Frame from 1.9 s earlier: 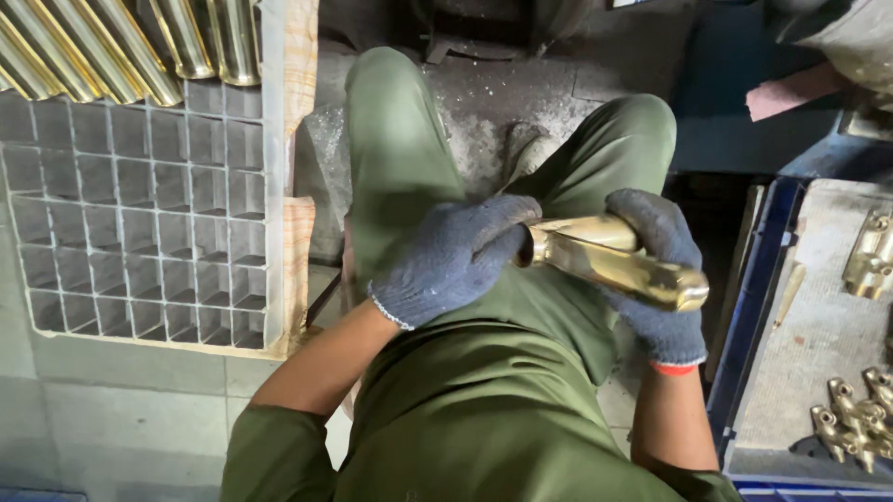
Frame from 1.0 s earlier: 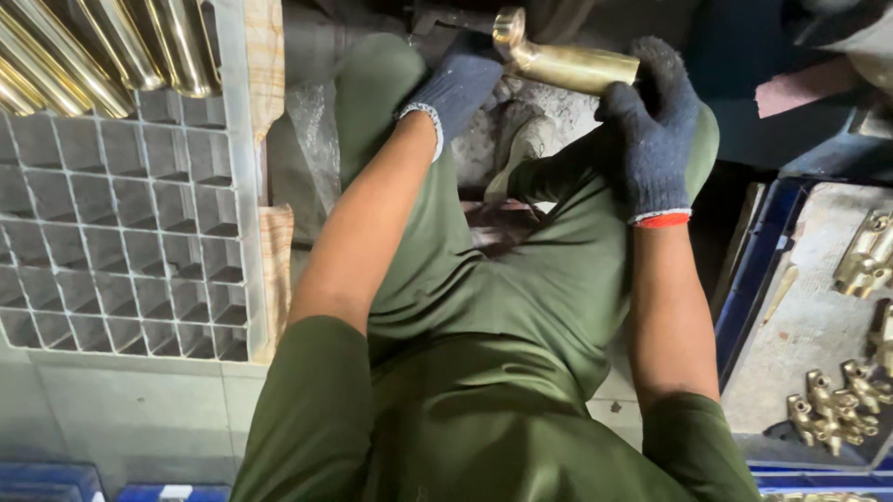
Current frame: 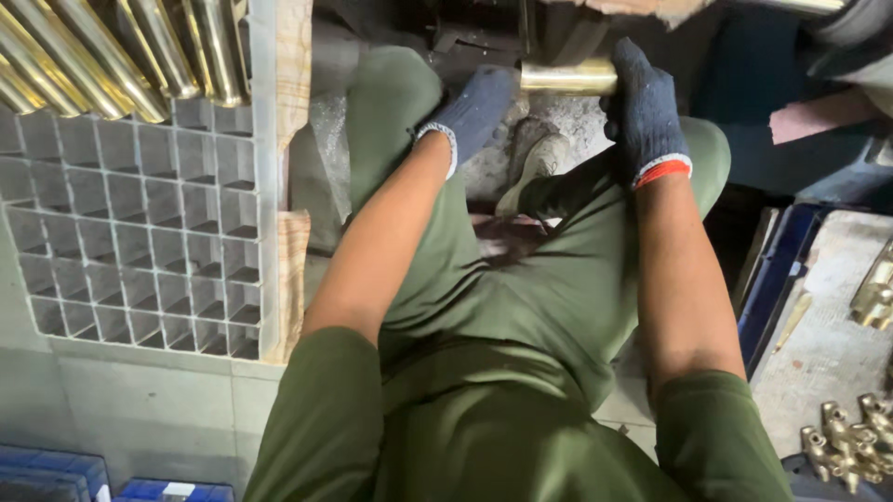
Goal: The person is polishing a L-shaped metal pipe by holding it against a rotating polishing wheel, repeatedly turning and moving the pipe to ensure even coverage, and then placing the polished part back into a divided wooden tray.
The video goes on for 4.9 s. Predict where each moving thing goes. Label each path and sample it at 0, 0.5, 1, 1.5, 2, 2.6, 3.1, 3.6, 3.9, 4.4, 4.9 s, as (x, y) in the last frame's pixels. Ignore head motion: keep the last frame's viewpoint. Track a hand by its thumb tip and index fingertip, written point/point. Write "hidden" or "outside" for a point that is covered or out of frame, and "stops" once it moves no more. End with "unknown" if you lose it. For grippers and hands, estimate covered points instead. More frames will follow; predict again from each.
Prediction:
L-shaped brass pipe: (564, 77) (553, 120) (563, 88) (562, 75) (535, 156) (515, 42) (517, 55) (532, 59) (551, 64) stops
left hand: (500, 112)/(503, 99) (490, 118)/(503, 109) (475, 109)/(472, 106) (491, 96)/(498, 97) (476, 130)/(493, 113) (451, 30)/(458, 33) (458, 43)/(460, 49) (470, 48)/(478, 52) (472, 53)/(477, 66) (475, 54)/(484, 58) (476, 50)/(483, 59)
right hand: (619, 40)/(602, 75) (600, 140)/(615, 94) (624, 83)/(614, 78) (624, 56)/(603, 90) (595, 178)/(586, 157) (583, 49)/(570, 51) (589, 53)/(581, 49) (597, 65)/(581, 70) (613, 83)/(590, 78) (610, 76)/(582, 83) (614, 73)/(584, 81)

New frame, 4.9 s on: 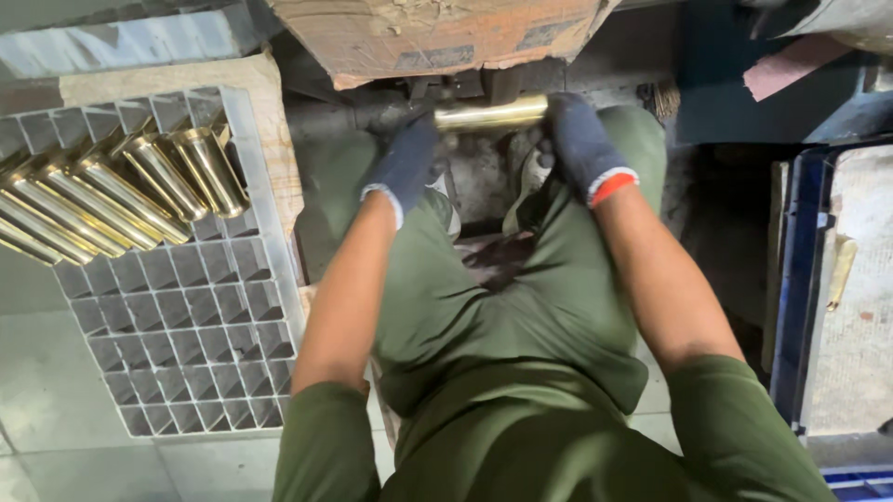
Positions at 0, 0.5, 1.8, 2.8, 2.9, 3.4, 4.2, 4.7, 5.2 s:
L-shaped brass pipe: (488, 114) (488, 113) (498, 121) (486, 113) (449, 115) (510, 110) (479, 111) (456, 257) (458, 230)
left hand: (427, 119)/(436, 124) (429, 125)/(436, 125) (444, 130)/(451, 140) (423, 117)/(435, 127) (397, 116)/(407, 125) (442, 114)/(455, 127) (419, 102)/(435, 122) (392, 270)/(394, 259) (394, 232)/(400, 213)
right hand: (549, 103)/(525, 118) (551, 102)/(534, 122) (561, 112)/(542, 127) (542, 99)/(523, 123) (517, 95)/(499, 122) (568, 99)/(547, 122) (541, 104)/(524, 121) (512, 244)/(497, 241) (512, 214)/(499, 206)

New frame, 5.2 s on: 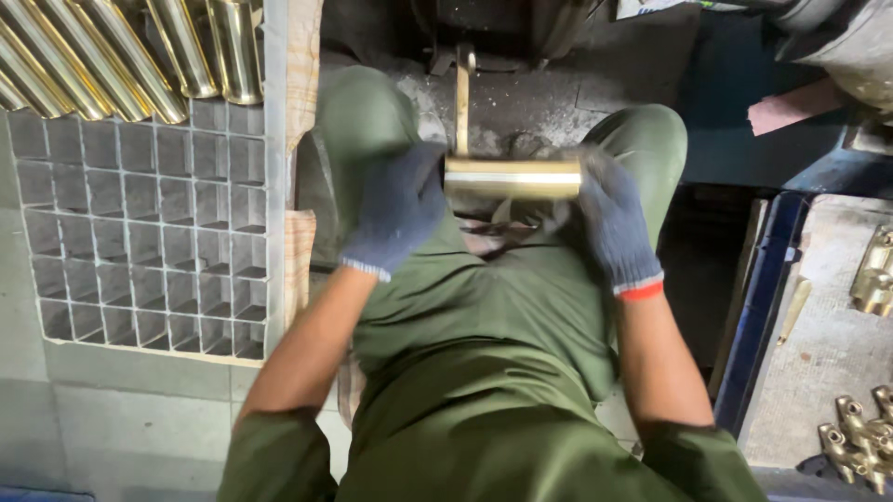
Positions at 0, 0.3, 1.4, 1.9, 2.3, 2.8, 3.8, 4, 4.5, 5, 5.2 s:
L-shaped brass pipe: (507, 177) (508, 70) (555, 82) (498, 73) (557, 81) (603, 92) (506, 70) (572, 85) (527, 82) (499, 74) (539, 81)
left hand: (435, 168)/(445, 148) (447, 50)/(447, 52) (482, 76)/(481, 87) (418, 92)/(417, 101) (469, 97)/(471, 93) (527, 97)/(532, 98) (443, 60)/(452, 68) (506, 81)/(510, 89) (465, 70)/(473, 79) (445, 75)/(457, 86) (478, 74)/(487, 83)
right hand: (573, 169)/(554, 160) (563, 61)/(548, 66) (611, 84)/(595, 84) (576, 73)/(556, 86) (624, 81)/(601, 91) (656, 97)/(634, 112) (573, 79)/(553, 99) (627, 96)/(606, 109) (596, 93)/(578, 111) (582, 69)/(561, 95) (614, 76)/(593, 106)

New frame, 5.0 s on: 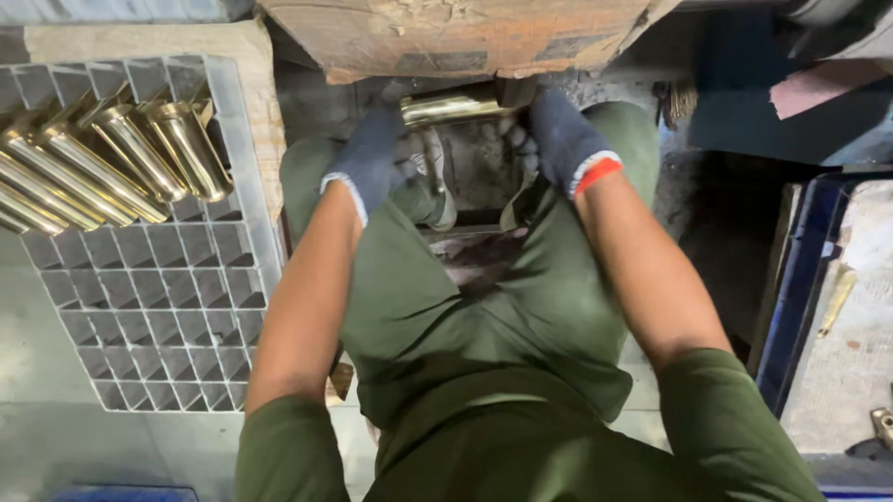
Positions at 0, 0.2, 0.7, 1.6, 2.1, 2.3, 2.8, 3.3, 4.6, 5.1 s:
L-shaped brass pipe: (452, 105) (493, 105) (460, 102) (456, 314) (521, 144) (532, 106) (497, 117) (471, 113) (474, 116) (497, 118)
left hand: (402, 113)/(417, 121) (435, 107)/(447, 113) (400, 101)/(411, 106) (368, 312)/(364, 287) (456, 134)/(464, 136) (470, 96)/(472, 104) (441, 122)/(445, 135) (415, 141)/(420, 145) (429, 129)/(433, 133) (441, 114)/(444, 122)
right hand: (533, 87)/(514, 117) (567, 89)/(549, 124) (533, 98)/(518, 115) (535, 295)/(515, 275) (573, 139)/(551, 135) (576, 109)/(555, 106) (551, 115)/(533, 117) (544, 113)/(531, 129) (544, 124)/(527, 144) (567, 113)/(550, 134)

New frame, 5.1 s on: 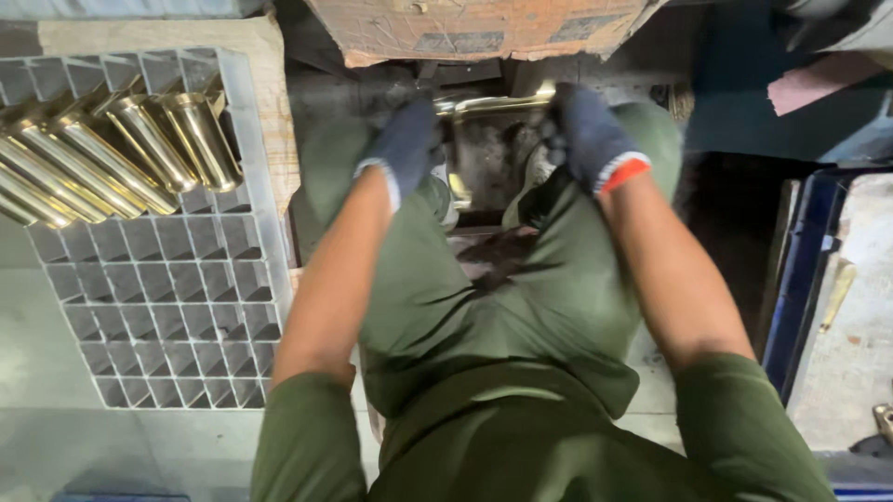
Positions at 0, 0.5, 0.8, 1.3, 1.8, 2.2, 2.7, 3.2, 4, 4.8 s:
L-shaped brass pipe: (488, 102) (542, 96) (477, 97) (478, 97) (517, 94) (464, 123) (484, 114) (494, 111) (486, 266) (509, 288)
left hand: (433, 101)/(436, 109) (476, 94)/(482, 105) (422, 97)/(434, 100) (425, 102)/(436, 111) (441, 83)/(453, 104) (409, 147)/(417, 136) (423, 109)/(431, 117) (442, 103)/(451, 113) (421, 249)/(420, 238) (443, 277)/(439, 259)
right hand: (558, 93)/(542, 115) (598, 95)/(582, 115) (555, 92)/(539, 116) (555, 83)/(542, 114) (564, 90)/(549, 106) (529, 123)/(518, 144) (543, 115)/(533, 123) (556, 101)/(552, 123) (554, 270)/(541, 258) (573, 292)/(568, 269)

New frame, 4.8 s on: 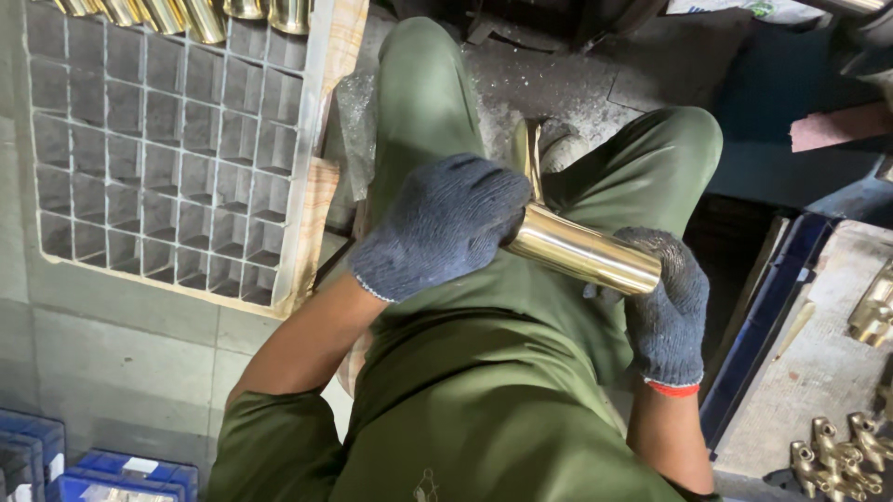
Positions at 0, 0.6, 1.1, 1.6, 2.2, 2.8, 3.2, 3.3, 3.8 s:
L-shaped brass pipe: (578, 248) (629, 98) (616, 78) (568, 241) (574, 300) (576, 278) (533, 260) (474, 240) (168, 243)
left hand: (512, 219)/(521, 199) (576, 65)/(566, 71) (536, 76)/(532, 78) (506, 209)/(513, 181) (484, 268)/(466, 223) (484, 263)/(500, 242) (433, 233)/(456, 218) (395, 223)/(431, 209) (107, 216)/(160, 203)
right hand: (642, 267)/(624, 243) (673, 119)/(655, 111) (669, 97)/(648, 108) (638, 246)/(624, 223) (654, 289)/(654, 266) (633, 295)/(666, 264) (579, 289)/(608, 243) (539, 284)/(536, 237) (320, 279)/(284, 245)

